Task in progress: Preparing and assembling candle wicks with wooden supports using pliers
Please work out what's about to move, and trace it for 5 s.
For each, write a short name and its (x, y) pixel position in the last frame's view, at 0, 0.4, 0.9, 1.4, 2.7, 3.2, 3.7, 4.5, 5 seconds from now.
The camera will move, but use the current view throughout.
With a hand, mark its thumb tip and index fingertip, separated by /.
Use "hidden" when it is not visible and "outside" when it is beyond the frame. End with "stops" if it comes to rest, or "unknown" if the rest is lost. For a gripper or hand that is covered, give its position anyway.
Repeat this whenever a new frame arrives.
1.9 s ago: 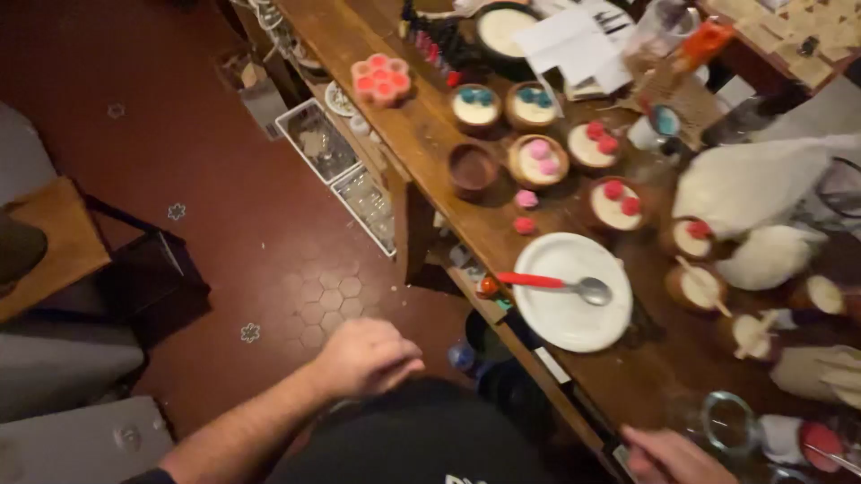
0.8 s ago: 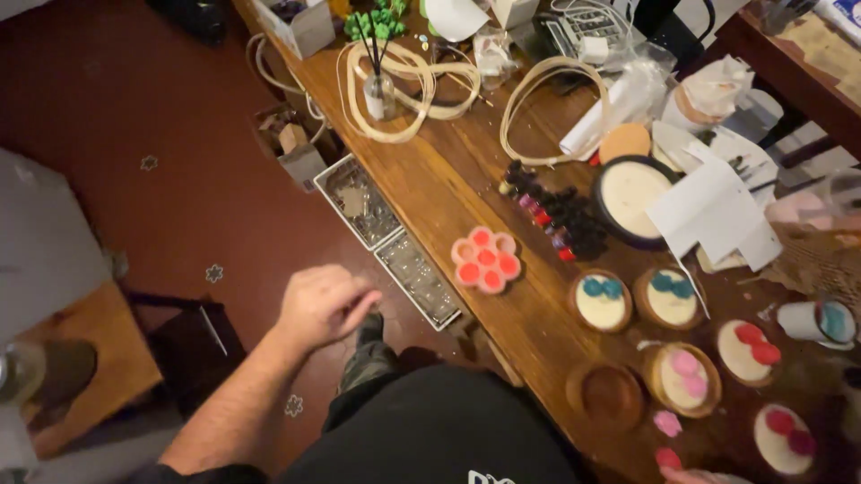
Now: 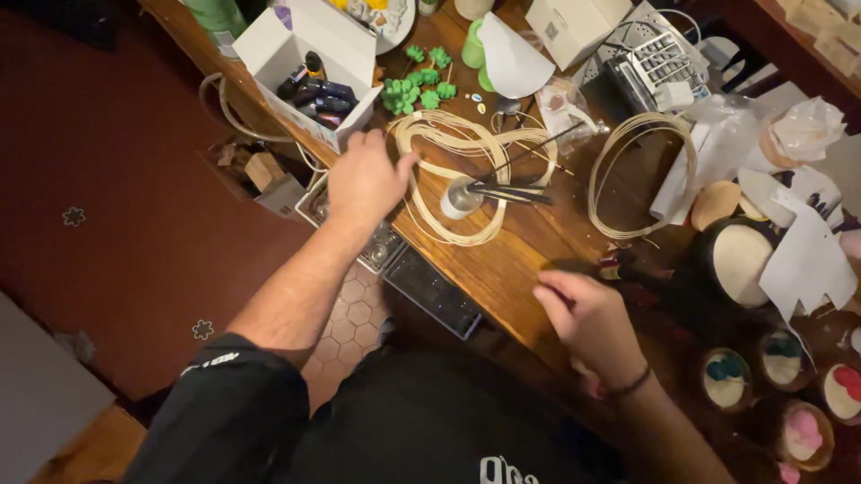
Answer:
coil of cream wick string with tape tie: (451, 177) (452, 176) (447, 177) (469, 179) (519, 144) (636, 239) (689, 467) outside outside
left hand: (418, 160)/(385, 146) (414, 146)/(402, 148) (415, 159)/(414, 150) (416, 143)/(422, 131) (437, 120)/(439, 105) (462, 361)/(545, 244) outside outside outside
right hand: (535, 290)/(538, 275) (500, 209)/(512, 208) (490, 180)/(505, 164) (535, 165)/(536, 165) (622, 96)/(606, 104) (839, 221)/(854, 212) (734, 461)/(738, 449) outside outside

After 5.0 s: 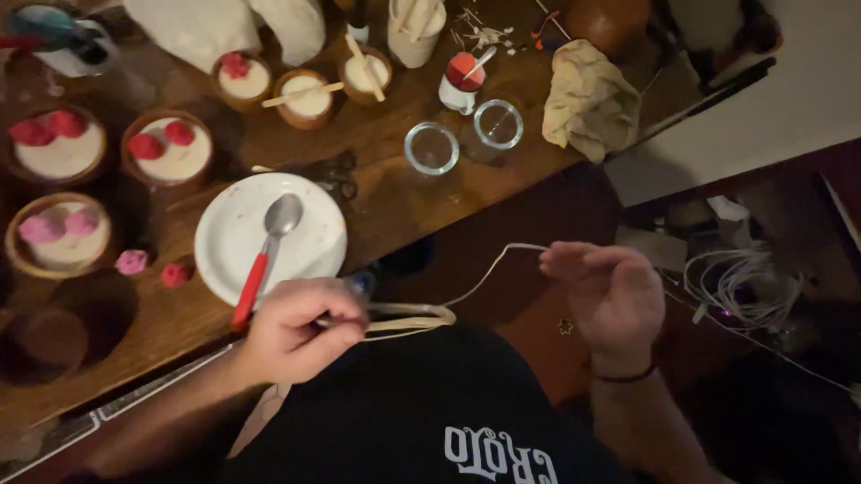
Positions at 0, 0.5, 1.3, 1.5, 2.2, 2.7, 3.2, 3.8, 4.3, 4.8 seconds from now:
coil of cream wick string with tape tie: (397, 320) (452, 237) (539, 287) (513, 294) (320, 341) (292, 338) (368, 288) (359, 125) (380, 127) (377, 127)
black wick trimmer scissors: (323, 180) (323, 180) (323, 180) (323, 180) (331, 171) (332, 175) (447, 127) (576, 73) (565, 94) (555, 100)
left hand: (367, 337)/(363, 327) (409, 239)/(389, 263) (533, 256)/(531, 253) (511, 262)/(504, 263) (295, 329)/(304, 326) (271, 324)/(284, 317) (347, 262)/(350, 273) (436, 140)/(426, 148) (433, 132)/(422, 148) (430, 131)/(417, 153)
right hand: (631, 264)/(589, 267) (652, 189)/(654, 181) (570, 200)/(563, 199) (542, 198)/(537, 197) (356, 179)/(348, 156) (349, 174)/(355, 162) (379, 116)/(381, 123) (613, 97)/(609, 89) (610, 99)/(610, 93) (606, 109)/(605, 97)

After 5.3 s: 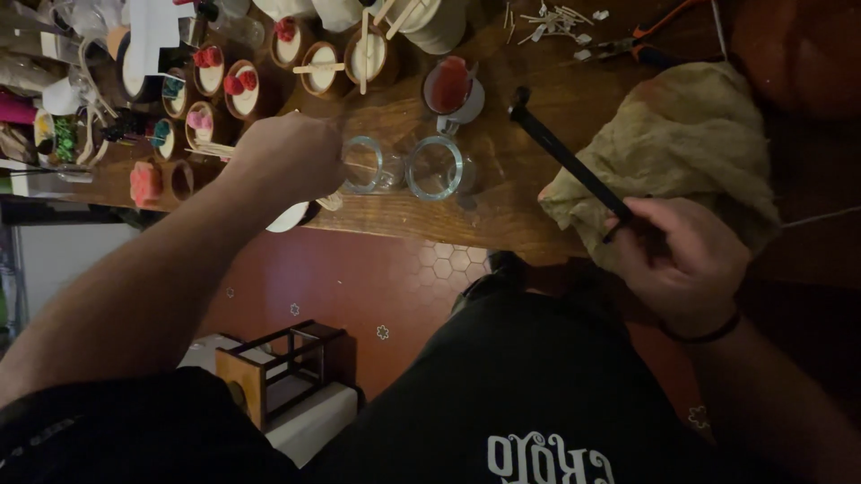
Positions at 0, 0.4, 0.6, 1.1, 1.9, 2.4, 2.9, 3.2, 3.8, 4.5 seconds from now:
coil of cream wick string with tape tie: (226, 155) (224, 155) (215, 162) (270, 211) (181, 182) (177, 150) (201, 144) (161, 164) (217, 284) (281, 293)
black wick trimmer scissors: (576, 167) (576, 168) (589, 165) (527, 297) (366, 227) (377, 228) (378, 225) (383, 240) (653, 203) (585, 212)
left hand: (339, 163)/(316, 172) (328, 158)/(316, 178) (316, 163)/(308, 179) (261, 198)/(268, 196) (246, 204)/(237, 210) (237, 196)/(235, 207) (261, 185)/(258, 193) (221, 194)/(220, 200) (196, 309)/(202, 312) (248, 252)/(266, 254)
right hand: (626, 216)/(624, 205) (627, 220)/(624, 208) (638, 231)/(626, 232) (520, 321)/(508, 287) (379, 268)/(382, 240) (387, 271)/(392, 235) (394, 264)/(393, 247) (410, 280)/(407, 257) (709, 250)/(705, 212) (306, 213)/(296, 189)

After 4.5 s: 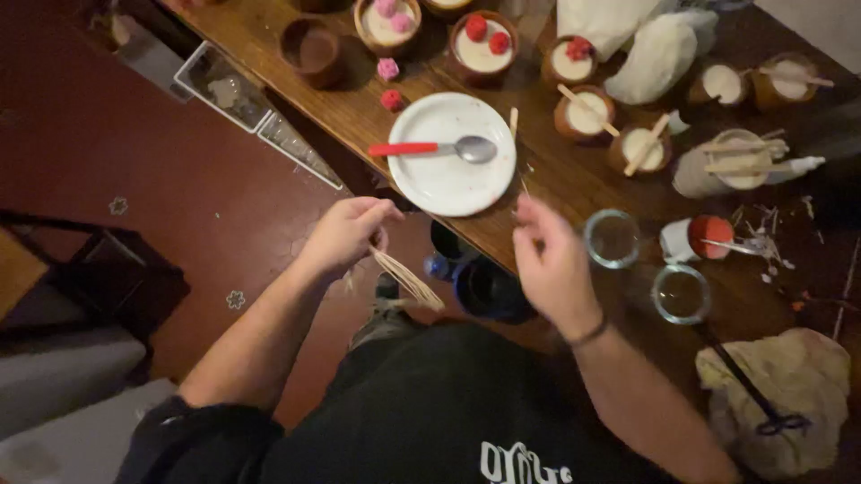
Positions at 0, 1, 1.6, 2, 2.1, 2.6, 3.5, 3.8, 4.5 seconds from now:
coil of cream wick string with tape tie: (400, 276) (257, 222) (95, 50) (104, 1) outside (170, 39) (358, 181) (449, 134) (472, 117)
white plate: (451, 153) (308, 125) outside outside outside outside outside hidden hidden
spoon with red handle: (435, 149) (282, 109) outside outside outside outside outside hidden hidden
left hand: (393, 207)/(405, 221) (249, 143)/(246, 159) outside/(76, 6) outside outside outside (303, 220)/(326, 208) (403, 195)/(410, 180) (489, 199)/(490, 198)
right hand: (521, 228)/(524, 198) (380, 97)/(374, 84) outside outside outside outside (544, 243)/(550, 250) (585, 205)/(598, 210) (511, 225)/(522, 217)

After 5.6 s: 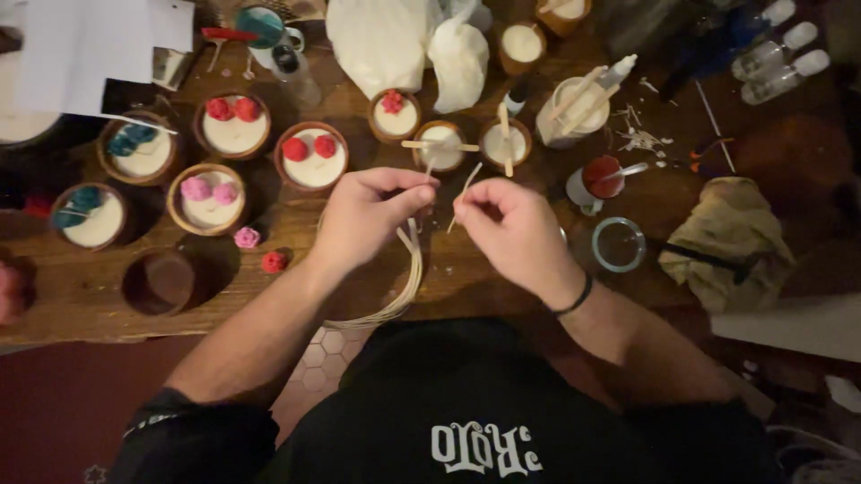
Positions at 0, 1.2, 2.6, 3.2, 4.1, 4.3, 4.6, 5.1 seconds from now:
coil of cream wick string with tape tie: (377, 269) (359, 263) (363, 258) stops
black wick trimmer scissors: (705, 261) (705, 261) (676, 246) (716, 264) (456, 294) (466, 290) (463, 287) (462, 284)
short cut wick piece: (464, 196) (424, 172) hidden hidden hidden hidden hidden hidden
left hand: (433, 192)/(431, 178) (422, 139)/(425, 132) (358, 247)/(357, 255) (361, 241)/(361, 253) (365, 251)/(372, 245) stops
right hand: (459, 209)/(458, 204) (423, 185)/(422, 180) (704, 239)/(692, 232) (777, 294)/(762, 266) (483, 337)/(468, 310) (488, 332)/(476, 298) (480, 330)/(470, 306) (479, 329)/(469, 306)

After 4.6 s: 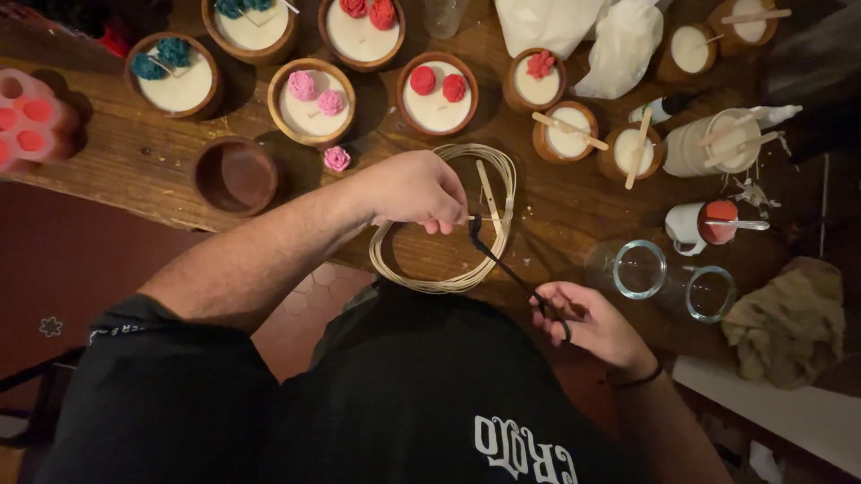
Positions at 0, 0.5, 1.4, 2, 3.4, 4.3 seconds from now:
coil of cream wick string with tape tie: (444, 219) (444, 219) (444, 219) (444, 219) (444, 219) (468, 206)
black wick trimmer scissors: (515, 276) (515, 272) (512, 268) (558, 322) hidden hidden
short cut wick piece: hidden hidden hidden (540, 203) (564, 216) (564, 216)
left hand: (462, 219)/(466, 214) (465, 217)/(469, 212) (471, 217)/(473, 211) (540, 205)/(530, 214) (361, 245)/(357, 230) (528, 222)/(539, 211)
right hand: (543, 330)/(533, 302) (542, 329)/(532, 301) (540, 321)/(537, 306) (596, 373)/(596, 349) (516, 264)/(524, 233) (519, 258)/(522, 255)

